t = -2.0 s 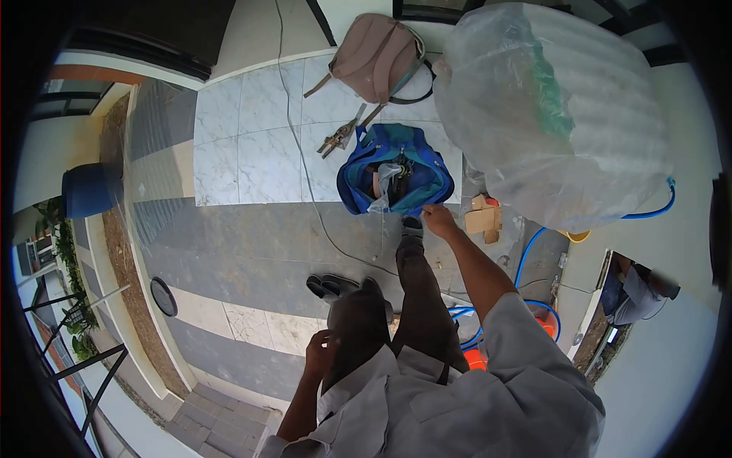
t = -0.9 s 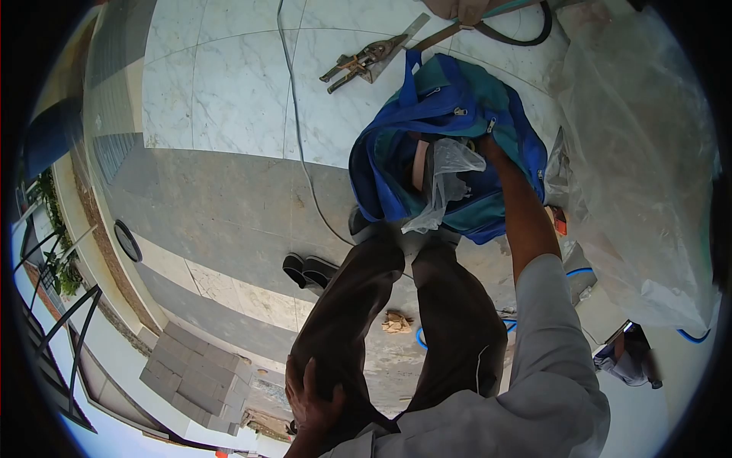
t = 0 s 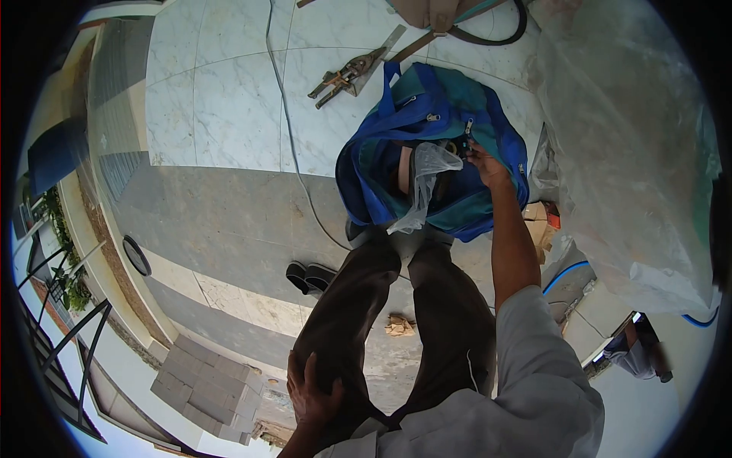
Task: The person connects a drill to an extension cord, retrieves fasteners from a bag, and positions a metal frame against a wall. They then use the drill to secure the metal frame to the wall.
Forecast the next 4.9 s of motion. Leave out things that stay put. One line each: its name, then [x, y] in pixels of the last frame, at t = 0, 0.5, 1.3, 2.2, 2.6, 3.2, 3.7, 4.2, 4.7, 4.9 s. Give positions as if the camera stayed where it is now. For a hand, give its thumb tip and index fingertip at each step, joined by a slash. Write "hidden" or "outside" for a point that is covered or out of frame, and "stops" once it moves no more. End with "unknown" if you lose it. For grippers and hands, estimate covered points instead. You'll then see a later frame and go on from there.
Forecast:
handful of blue-headed screws: [468, 150] [470, 166] hidden hidden hidden hidden hidden hidden hidden hidden
left hand: [339, 383]/[312, 354] [340, 382]/[313, 354] [375, 386]/[385, 346] unknown
right hand: [471, 141]/[470, 140] [479, 150]/[471, 153] [490, 303]/[483, 296] unknown

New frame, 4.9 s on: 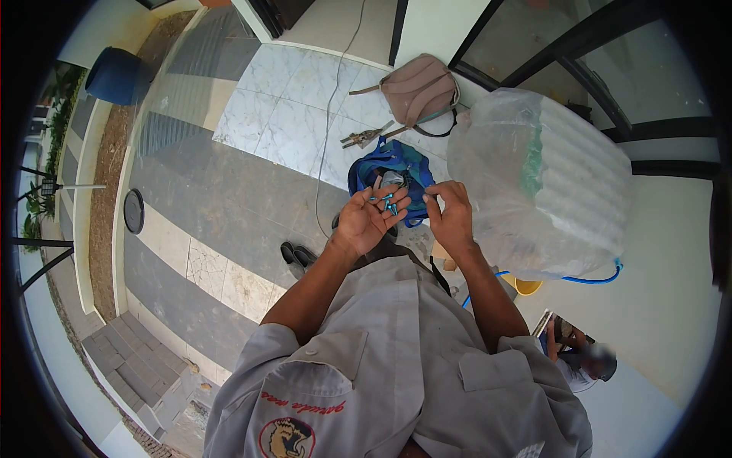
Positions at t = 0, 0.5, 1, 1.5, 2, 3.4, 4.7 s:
handful of blue-headed screws: [387, 204] [384, 203] [378, 214] [364, 215] hidden hidden [461, 273]
left hand: [370, 186]/[396, 188] [382, 191]/[406, 186] [367, 201]/[386, 201] [360, 195]/[371, 204] [319, 208]/[307, 223] [316, 217]/[311, 222] [488, 257]/[470, 278]
right hand: [429, 199]/[430, 193] [390, 218]/[391, 213] [440, 204]/[441, 198] [432, 221]/[434, 215] [426, 178]/[429, 178] [414, 145]/[416, 146] [473, 284]/[467, 263]

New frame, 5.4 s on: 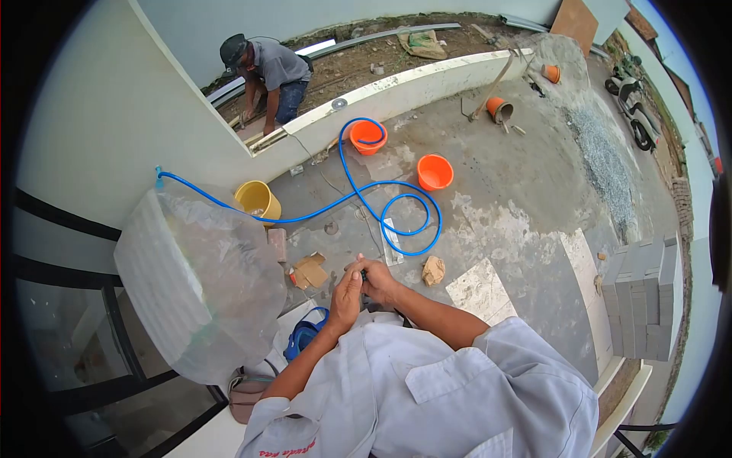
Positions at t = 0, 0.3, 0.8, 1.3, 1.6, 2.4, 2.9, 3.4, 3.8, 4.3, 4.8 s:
handful of blue-headed screws: [363, 275] hidden hidden hidden hidden [456, 19] hidden hidden hidden hidden hidden
left hand: [356, 274]/[363, 262] [381, 261]/[383, 262] [359, 209]/[359, 214] [331, 148]/[330, 152] [325, 44]/[331, 46] outside outside outside outside outside outside
right hand: [359, 256]/[345, 267] [425, 299]/[429, 304] [425, 266]/[422, 266] [419, 168]/[417, 170] [421, 101]/[421, 107] [453, 20]/[452, 22] outside outside outside outside outside

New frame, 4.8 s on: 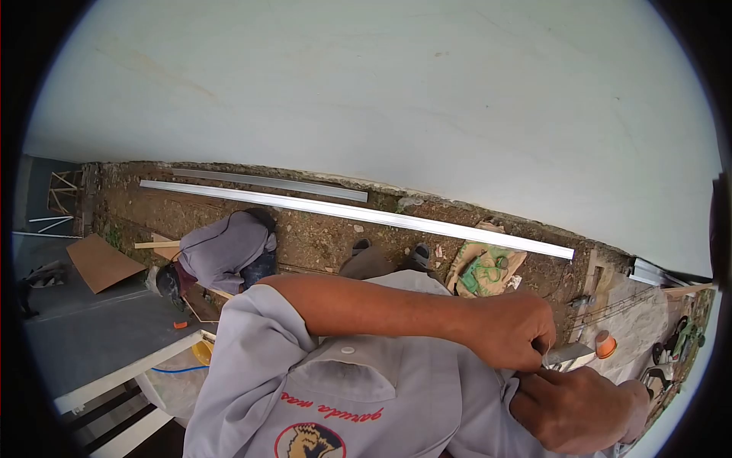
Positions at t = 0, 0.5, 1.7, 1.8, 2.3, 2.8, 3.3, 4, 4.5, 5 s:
short grey metal channel: [269, 182] [269, 182] [269, 182] [269, 182] [269, 182] [269, 182] [269, 182] [305, 188] [297, 188] [310, 195]
left hand: [526, 360]/[518, 353] [449, 360]/[445, 353] [342, 268]/[337, 264] [344, 271]/[337, 271] [343, 285]/[337, 289] [340, 180]/[338, 158] [350, 142]/[342, 129] [347, 138]/[337, 128] stops
right hand: [537, 426]/[530, 414] [446, 431]/[457, 416] [424, 305]/[424, 307] [430, 307]/[431, 308] [430, 317]/[425, 312] [408, 263]/[412, 261] [371, 207]/[374, 203] [365, 200]/[367, 194] [362, 199]/[366, 200] [360, 202]/[365, 205]

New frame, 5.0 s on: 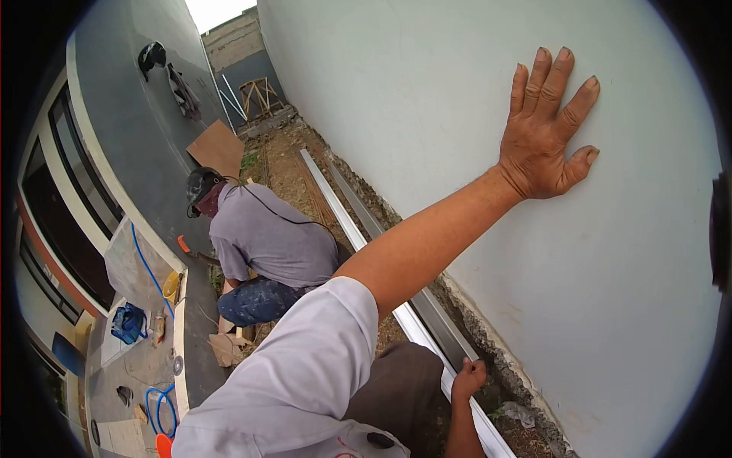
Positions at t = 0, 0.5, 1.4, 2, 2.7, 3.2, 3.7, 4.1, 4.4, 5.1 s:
short grey metal channel: [416, 298] [420, 279] [491, 341] [538, 448] [517, 456] [518, 452] outside [461, 392] stops
left hand: [588, 152]/[593, 85] [561, 200]/[570, 141] [453, 332]/[484, 320] [485, 402]/[513, 395] [487, 415]/[491, 411] [478, 425]/[498, 408] [517, 448]/[532, 439] unknown
right hand: [466, 361]/[468, 370] [523, 396]/[527, 407] unknown

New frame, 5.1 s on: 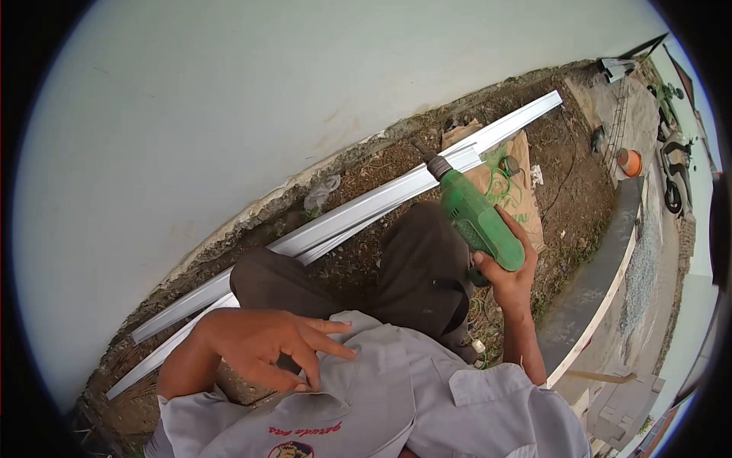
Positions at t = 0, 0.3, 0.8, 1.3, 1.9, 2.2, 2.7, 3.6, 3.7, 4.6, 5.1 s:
green electric drill: [476, 220] [484, 211] [489, 213] [480, 214] [482, 211] [485, 213] [470, 218] [430, 217] [429, 218] [430, 215] [437, 214]
left hand: [299, 388]/[318, 383] [294, 414]/[311, 402] [290, 426]/[300, 414] [311, 409]/[321, 400] [310, 403]/[307, 397] [302, 412]/[308, 402] [491, 433]/[487, 429] [421, 422]/[427, 409] [415, 422]/[427, 403] [420, 409]/[431, 392] [433, 397]/[432, 390]
right hand: [478, 256]/[498, 210] [485, 246]/[505, 201] [491, 247]/[510, 206] [481, 248]/[499, 208] [483, 243]/[501, 202] [484, 245]/[504, 203] [471, 250]/[489, 207] [438, 252]/[446, 207] [436, 252]/[444, 208] [440, 251]/[449, 199] [448, 250]/[458, 196]

